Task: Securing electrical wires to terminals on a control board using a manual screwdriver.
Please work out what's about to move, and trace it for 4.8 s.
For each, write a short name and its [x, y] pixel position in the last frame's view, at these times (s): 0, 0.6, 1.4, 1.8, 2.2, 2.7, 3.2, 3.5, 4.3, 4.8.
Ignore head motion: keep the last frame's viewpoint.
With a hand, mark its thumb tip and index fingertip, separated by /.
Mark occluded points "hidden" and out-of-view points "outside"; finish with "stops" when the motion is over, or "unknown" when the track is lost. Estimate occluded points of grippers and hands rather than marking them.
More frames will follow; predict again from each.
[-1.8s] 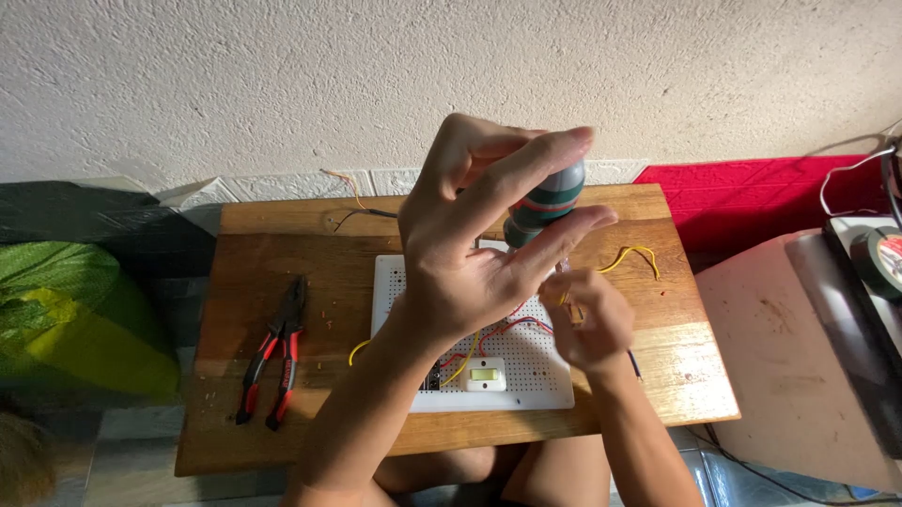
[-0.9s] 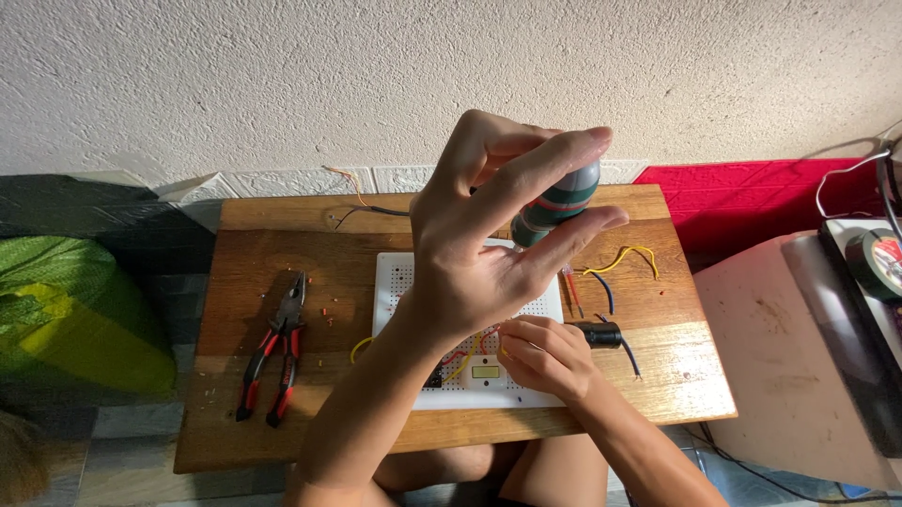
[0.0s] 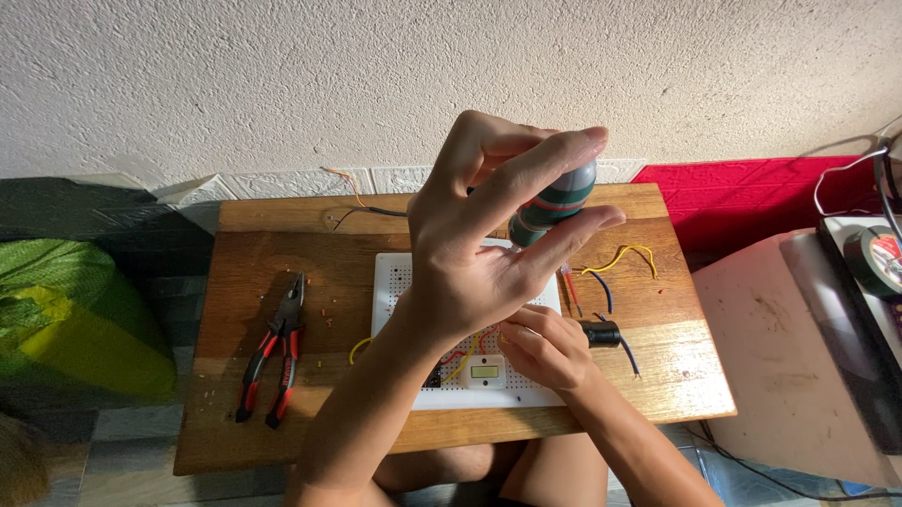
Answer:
green and gray screwdriver: [552, 201] [554, 206] [556, 202] [558, 189] [567, 188] [550, 199] [542, 192] stops
short yellow wire: [510, 335] [516, 327] [489, 331] [494, 329] [496, 328] [497, 324] [502, 329] [504, 324] [510, 324] [502, 325]
left hand: [616, 211]/[589, 138] [623, 219]/[590, 144] [617, 214]/[582, 144] [596, 201]/[585, 123] [582, 204]/[610, 117] [612, 202]/[581, 126] [552, 197]/[572, 120] [586, 190]/[561, 117] [550, 195]/[576, 125] [556, 193]/[576, 128]
right hand: [504, 327]/[505, 327] [529, 305]/[519, 307] [510, 307]/[505, 311] [512, 307]/[510, 312] [515, 306]/[507, 312] [516, 305]/[508, 312] [524, 304]/[517, 316] stops

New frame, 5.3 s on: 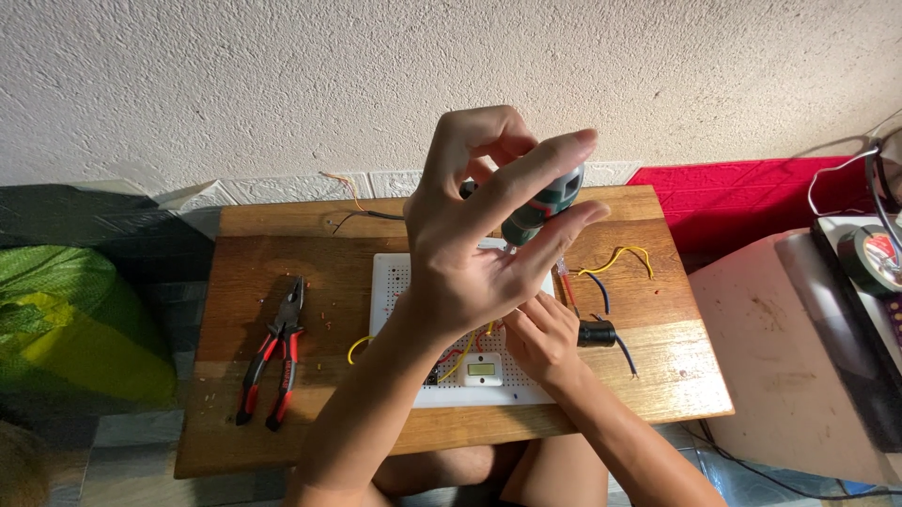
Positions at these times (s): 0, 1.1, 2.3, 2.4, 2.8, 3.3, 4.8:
green and gray screwdriver: [541, 206] [538, 194] [539, 195] [539, 197] [537, 194] [535, 192] [526, 188]
short yellow wire: [489, 330] [501, 327] [507, 324] [507, 324] [494, 326] [488, 331] [504, 325]
left hand: [600, 197]/[580, 140] [555, 191]/[569, 128] [583, 187]/[563, 126] [589, 188]/[562, 128] [586, 188]/[561, 124] [548, 198]/[558, 133] [575, 183]/[546, 123]

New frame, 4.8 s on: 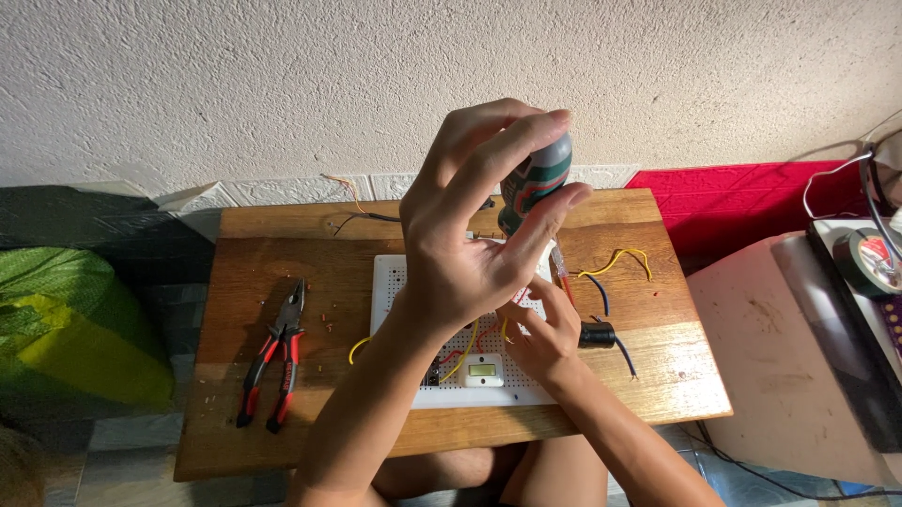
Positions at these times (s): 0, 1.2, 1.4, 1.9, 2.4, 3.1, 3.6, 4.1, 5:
green and gray screwdriver: [531, 189] [519, 167] [521, 163] [535, 183] [542, 185] [540, 179] [546, 168] [543, 165] [550, 170]
short yellow wire: [505, 327] [512, 306] stops
left hand: [579, 184]/[552, 124] [557, 169]/[541, 106] [532, 171]/[539, 106] [587, 184]/[559, 124] [592, 191]/[560, 118] [581, 175]/[561, 112] [567, 188]/[577, 106] [566, 184]/[570, 108] [573, 191]/[579, 122]
right hand: [515, 301]/[503, 306] [501, 284]/[511, 292] [502, 285]/[509, 291] [514, 298]/[492, 273] [511, 292]/[493, 272] [514, 293]/[497, 268] [500, 279]/[507, 291] [498, 282]/[503, 292] [502, 274]/[503, 289]

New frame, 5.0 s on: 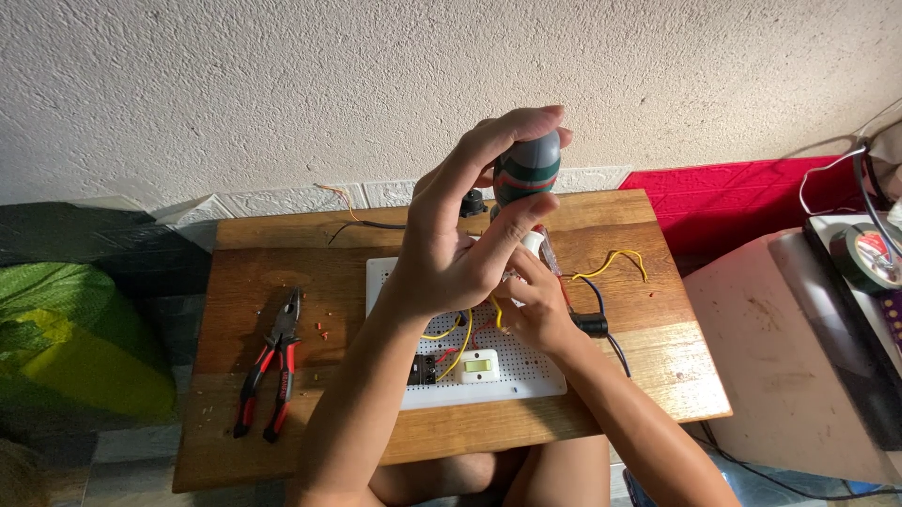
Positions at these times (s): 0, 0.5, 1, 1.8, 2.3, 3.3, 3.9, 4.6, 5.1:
green and gray screwdriver: [524, 177] [525, 177] [520, 195] [529, 182] [521, 172] [520, 179] [526, 208] [532, 180] [516, 195]
left hand: [549, 198]/[549, 130] [550, 197]/[549, 132] [591, 229]/[538, 128] [541, 196]/[560, 128] [545, 182]/[529, 105] [553, 187]/[536, 116] [591, 199]/[539, 145] [525, 193]/[553, 132] [562, 165]/[532, 134]
right hand: [493, 279]/[493, 294] [500, 294]/[501, 299] [504, 290]/[491, 288] [497, 284]/[487, 286] [496, 291]/[494, 294] [496, 286]/[487, 287] [505, 293]/[487, 284] [495, 286]/[493, 296] [498, 291]/[486, 289]

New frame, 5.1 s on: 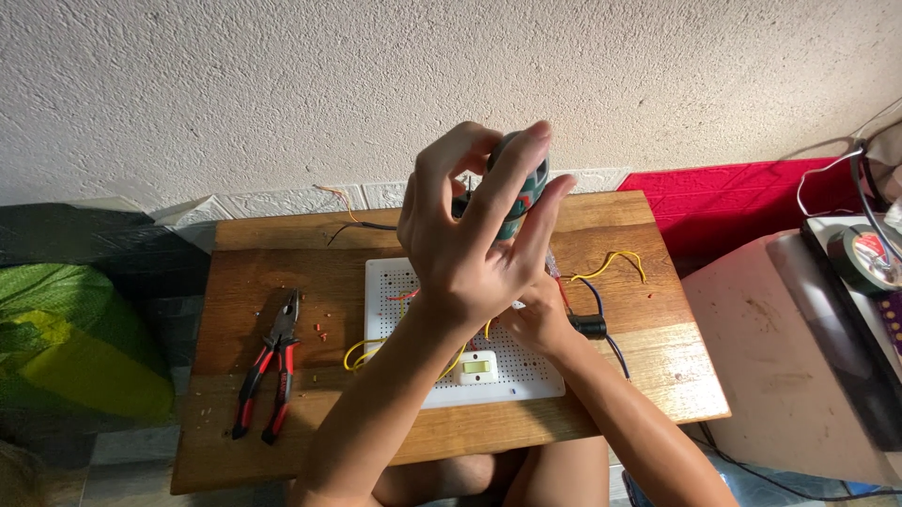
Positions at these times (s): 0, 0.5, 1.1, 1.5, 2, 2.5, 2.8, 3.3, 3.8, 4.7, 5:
green and gray screwdriver: [517, 196] [512, 167] [502, 189] [518, 190] [507, 202] [522, 178] [522, 180] [522, 198] [526, 183] [518, 195] [520, 195]
left hand: [563, 165]/[533, 134] [528, 192]/[530, 112] [546, 180]/[513, 129] [545, 210]/[554, 129] [568, 199]/[514, 145] [549, 193]/[532, 117] [525, 195]/[531, 109] [567, 191]/[540, 142] [552, 209]/[550, 136] [570, 195]/[531, 131] [572, 193]/[536, 132]
right hand: [498, 291]/[486, 290] [485, 289]/[487, 290] [495, 290]/[487, 283] [492, 285]/[488, 295] [498, 291]/[487, 279] [493, 286]/[490, 286] [484, 290]/[486, 293] [502, 296]/[488, 283] [494, 288]/[494, 300] [492, 299]/[488, 289] [506, 284]/[504, 247]

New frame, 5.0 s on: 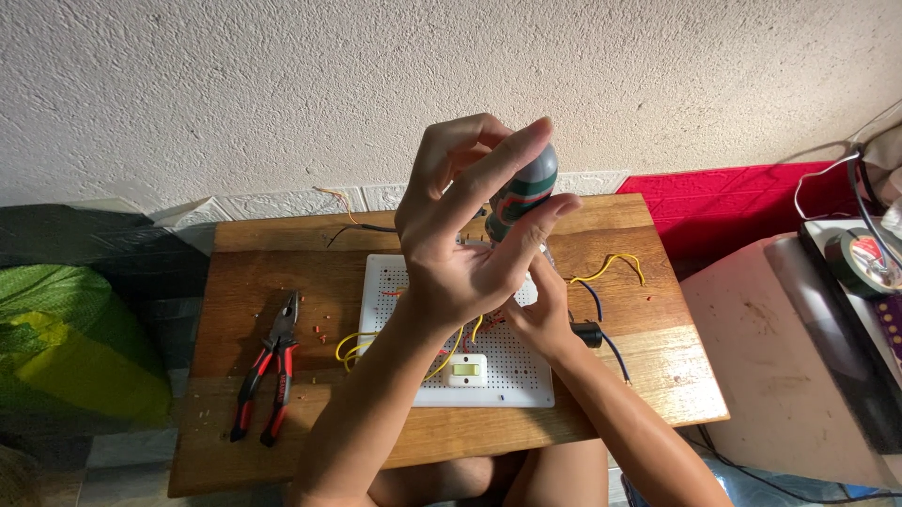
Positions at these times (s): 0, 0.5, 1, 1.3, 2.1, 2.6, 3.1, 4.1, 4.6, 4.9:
green and gray screwdriver: [520, 196] [521, 191] [545, 198] [535, 192] [521, 194] [524, 180] [526, 191] [515, 195] [520, 193] [523, 195]
left hand: [572, 193]/[536, 133] [563, 196]/[541, 125] [581, 236]/[566, 142] [562, 215]/[564, 141] [569, 196]/[522, 129] [560, 203]/[523, 115] [553, 210]/[550, 150] [556, 197]/[540, 146] [556, 202]/[542, 145] [561, 207]/[544, 145]
right hand: [506, 284]/[504, 248] [505, 286]/[490, 244] [503, 281]/[487, 245] [500, 280]/[485, 246] [510, 291]/[491, 251] [501, 277]/[494, 268] [496, 276]/[492, 266] [506, 280]/[492, 257] [504, 279]/[497, 270] [504, 278]/[496, 268]

